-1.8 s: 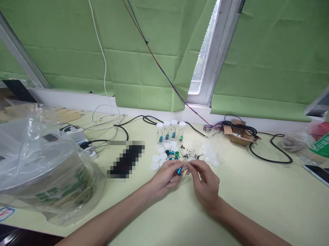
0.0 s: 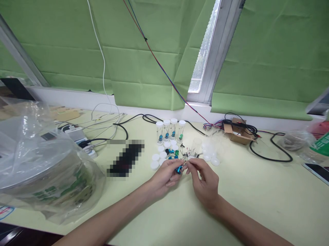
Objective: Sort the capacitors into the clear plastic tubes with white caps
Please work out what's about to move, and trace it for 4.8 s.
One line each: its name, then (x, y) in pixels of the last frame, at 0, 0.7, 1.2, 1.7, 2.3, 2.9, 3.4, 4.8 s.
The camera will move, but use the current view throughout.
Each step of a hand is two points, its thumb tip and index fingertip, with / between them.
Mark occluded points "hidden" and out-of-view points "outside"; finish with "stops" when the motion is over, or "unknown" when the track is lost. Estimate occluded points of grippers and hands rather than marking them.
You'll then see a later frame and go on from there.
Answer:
blue capacitor with wire leads: (179, 169) (179, 168) (179, 168) (179, 169) (179, 169) (177, 166) (177, 163) (178, 159)
left hand: (186, 161)/(183, 168) (186, 160)/(183, 166) (186, 160)/(182, 165) (185, 159)/(182, 165) (185, 159)/(182, 165) (182, 154)/(179, 164) (180, 154)/(181, 160) (182, 161)/(183, 158)
right hand: (191, 166)/(189, 163) (191, 167)/(189, 163) (192, 166)/(188, 164) (192, 165)/(189, 163) (192, 165)/(189, 163) (192, 166)/(188, 167) (193, 164)/(190, 164) (193, 159)/(192, 161)

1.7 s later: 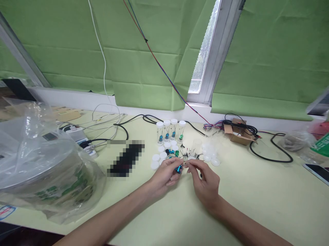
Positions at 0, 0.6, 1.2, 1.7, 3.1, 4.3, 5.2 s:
blue capacitor with wire leads: (179, 169) (179, 169) (177, 166) (177, 164) (178, 159) (177, 158) (177, 160)
left hand: (185, 159)/(182, 165) (185, 159)/(182, 165) (182, 154)/(179, 164) (181, 155)/(181, 160) (182, 161)/(183, 159) (182, 160)/(182, 159) (181, 162)/(183, 164)
right hand: (192, 166)/(189, 164) (192, 166)/(189, 164) (192, 166)/(188, 167) (193, 164)/(190, 164) (193, 160)/(192, 161) (193, 162)/(190, 166) (189, 158)/(192, 169)

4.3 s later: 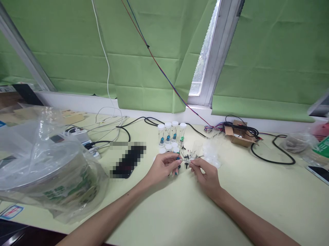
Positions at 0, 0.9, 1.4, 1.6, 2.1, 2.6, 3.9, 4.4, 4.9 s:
left hand: (183, 161)/(183, 161) (182, 163)/(184, 165) (182, 161)/(182, 169) stops

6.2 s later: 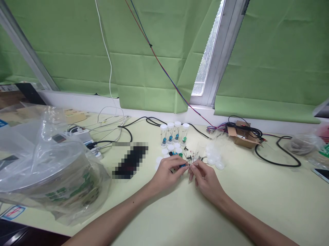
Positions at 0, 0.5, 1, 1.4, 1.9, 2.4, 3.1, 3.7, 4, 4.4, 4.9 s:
right hand: (191, 165)/(191, 173) (192, 164)/(193, 174) (191, 163)/(192, 174) (193, 166)/(191, 168) (194, 165)/(191, 170) (193, 166)/(191, 172) (193, 168)/(191, 170) (194, 169)/(192, 173) (194, 168)/(191, 173) (194, 168)/(195, 178) (191, 165)/(192, 176)

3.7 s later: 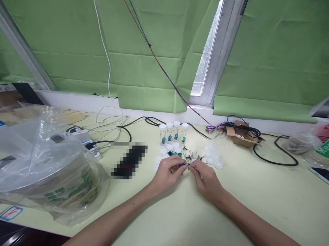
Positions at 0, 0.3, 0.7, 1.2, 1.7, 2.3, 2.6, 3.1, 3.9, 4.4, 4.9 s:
blue capacitor with wire leads: (181, 165) (182, 165) (182, 165) (181, 165) (178, 172) (179, 167) (178, 166) (181, 166) (181, 161) (181, 161) (180, 164)
left hand: (187, 165)/(188, 171) (187, 166)/(188, 171) (187, 165)/(188, 174) (187, 165)/(188, 172) (184, 158)/(184, 164) (186, 161)/(186, 168) (186, 161)/(186, 168) (186, 160)/(185, 166) (186, 161)/(185, 171) (187, 163)/(187, 157) (186, 161)/(185, 173)
right hand: (193, 168)/(190, 173) (193, 168)/(189, 172) (193, 167)/(194, 178) (190, 164)/(191, 175) (192, 168)/(189, 165) (193, 162)/(193, 174) (193, 161)/(192, 173) (194, 165)/(191, 160) (192, 163)/(193, 173) (193, 162)/(195, 174) (192, 162)/(195, 176)

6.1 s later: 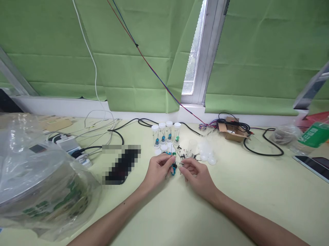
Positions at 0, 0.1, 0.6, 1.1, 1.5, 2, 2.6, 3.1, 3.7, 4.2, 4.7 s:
left hand: (177, 157)/(174, 170) (176, 156)/(175, 169) (178, 159)/(175, 172) (178, 161)/(176, 173) (178, 161)/(175, 174) (181, 161)/(179, 171) (182, 164)/(181, 172) (182, 164)/(183, 171) (176, 154)/(174, 157) (174, 153)/(174, 160) (172, 152)/(168, 153)
right hand: (181, 167)/(180, 165) (181, 168)/(180, 166) (183, 165)/(185, 177) (183, 161)/(184, 174) (183, 161)/(185, 174) (187, 161)/(185, 173) (187, 158)/(189, 173) (187, 157)/(191, 173) (182, 168)/(187, 180) (181, 174)/(186, 182) (178, 174)/(183, 180)

